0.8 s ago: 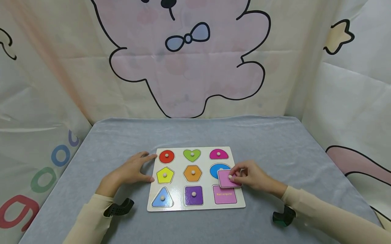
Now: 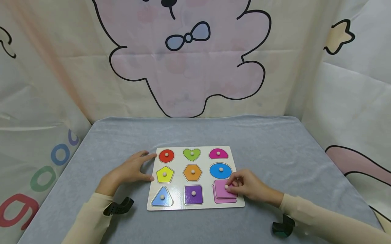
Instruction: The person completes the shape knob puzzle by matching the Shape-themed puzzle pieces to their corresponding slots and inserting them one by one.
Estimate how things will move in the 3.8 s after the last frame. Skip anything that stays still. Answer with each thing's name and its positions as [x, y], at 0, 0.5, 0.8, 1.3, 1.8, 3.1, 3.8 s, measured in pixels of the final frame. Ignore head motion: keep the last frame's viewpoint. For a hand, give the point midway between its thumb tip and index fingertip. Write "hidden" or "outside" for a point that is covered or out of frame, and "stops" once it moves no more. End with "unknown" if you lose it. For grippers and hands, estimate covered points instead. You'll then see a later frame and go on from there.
right hand: [229, 190] [228, 193] [228, 195] [227, 195] [226, 194] [227, 178] [222, 164]

